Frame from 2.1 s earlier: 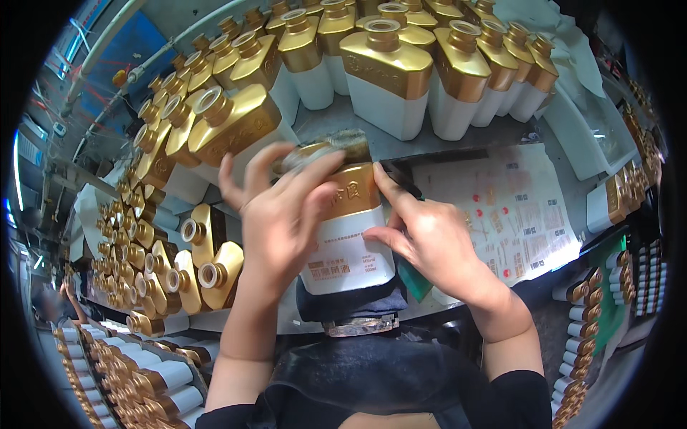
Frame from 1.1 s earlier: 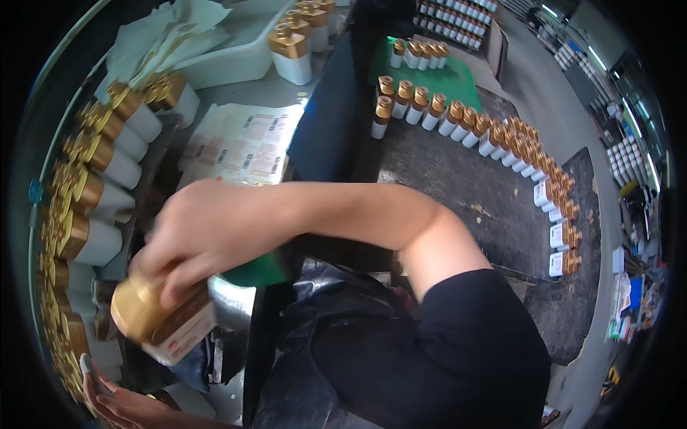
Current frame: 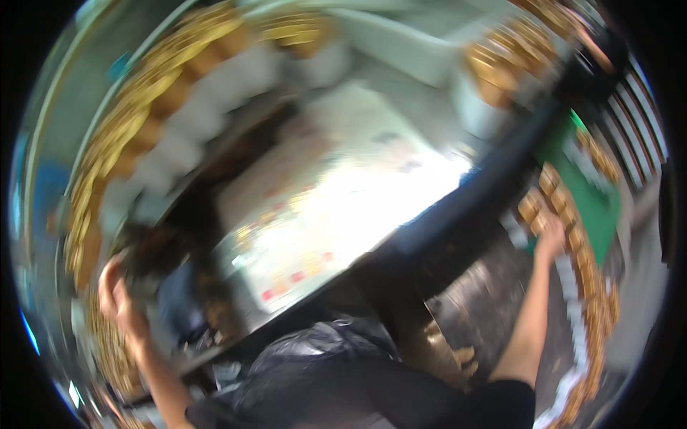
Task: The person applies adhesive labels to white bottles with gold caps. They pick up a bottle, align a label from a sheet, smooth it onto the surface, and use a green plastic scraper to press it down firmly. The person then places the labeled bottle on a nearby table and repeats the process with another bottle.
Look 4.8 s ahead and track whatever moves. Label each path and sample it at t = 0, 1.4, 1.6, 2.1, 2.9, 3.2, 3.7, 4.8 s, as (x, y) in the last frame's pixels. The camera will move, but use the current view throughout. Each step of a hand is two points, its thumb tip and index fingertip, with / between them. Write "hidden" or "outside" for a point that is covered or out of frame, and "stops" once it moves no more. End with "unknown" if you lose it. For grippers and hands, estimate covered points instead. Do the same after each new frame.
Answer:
white bottle with gold top: hidden (125, 324) (142, 303) (162, 289) (159, 274) (145, 277) (147, 277) (154, 272)
green plastic scraper: (531, 246) (403, 206) (386, 171) (409, 112) (378, 200) (160, 328) (181, 308) (189, 308)
thin metal ruler: hidden hidden hidden (396, 58) (221, 136) (112, 235) hidden (142, 222)
clear label with barcode: hidden hidden hidden hidden (330, 122) (147, 270) (150, 294) (155, 290)
left hand: (120, 275)/(118, 258) (111, 340)/(115, 329) (110, 314)/(122, 299) (131, 294)/(142, 285) (143, 281)/(148, 265) (167, 311)/(150, 297) (142, 291)/(120, 269) (141, 299)/(122, 268)
right hand: (550, 222)/(552, 215) (371, 161)/(366, 147) (355, 132)/(343, 118) (383, 90)/(395, 86) (345, 128)/(353, 122) (142, 273)/(149, 271) (158, 270)/(153, 247) (164, 282)/(156, 231)

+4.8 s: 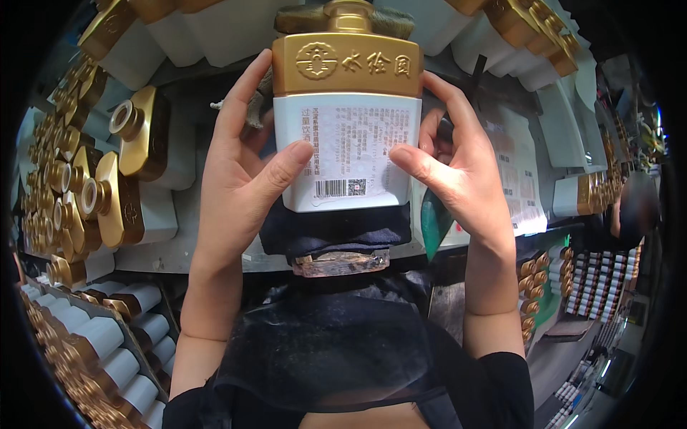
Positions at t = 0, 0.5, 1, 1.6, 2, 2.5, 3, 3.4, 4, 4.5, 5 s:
green plastic scraper: (434, 221) (426, 219) (430, 217) (437, 211) (414, 164) (347, 188) (400, 207) (384, 168) (369, 199) (399, 95) (314, 233)
thin metal ruler: (474, 80) (471, 82) (471, 81) (465, 84) (536, 98) (493, 179) (495, 273) (492, 247) (495, 249) (539, 73) (284, 291)
left hand: (313, 149)/(269, 62) (312, 142)/(270, 66) (319, 148)/(271, 67) (329, 186)/(271, 79) (338, 190)/(277, 81) (312, 172)/(275, 82) (312, 176)/(274, 85) (310, 175)/(271, 86) (304, 170)/(278, 88) (243, 156)/(255, 106) (228, 162)/(239, 118)
right hand: (390, 156)/(416, 83) (382, 151)/(412, 83) (389, 146)/(414, 82) (420, 123)/(419, 83) (407, 161)/(419, 103) (380, 197)/(363, 190) (415, 222)/(407, 219) (406, 194)/(397, 187) (402, 207)/(381, 189) (399, 125)/(396, 115) (313, 233)/(305, 221)

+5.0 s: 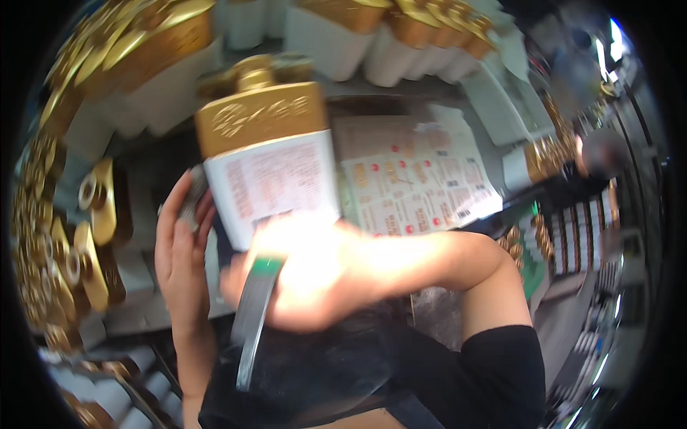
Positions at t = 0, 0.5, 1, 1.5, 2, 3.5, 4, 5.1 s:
white bottle with gold top: (268, 166) (276, 147) (301, 145) (276, 155) (262, 159) (271, 162) (271, 160) (283, 165)
green plastic scraper: (266, 265) (428, 193) (422, 154) (431, 177) (350, 230) (366, 233) (356, 235) (343, 340)
thin metal ruler: (253, 320) (470, 161) (444, 146) (423, 134) (359, 95) (384, 102) (384, 98) (332, 233)
left hand: (184, 219)/(187, 177) (242, 233)/(123, 185) (273, 247)/(212, 164) (278, 257)/(191, 171) (246, 206)/(201, 139) (261, 215)/(203, 138) (260, 209)/(204, 138) (238, 194)/(278, 158)
right hand: (266, 266)/(256, 257) (431, 190)/(428, 182) (401, 134)/(399, 118) (420, 142)/(422, 140) (310, 168)/(320, 163) (311, 197)/(330, 108) (307, 197)/(329, 107) (314, 284)/(294, 263)

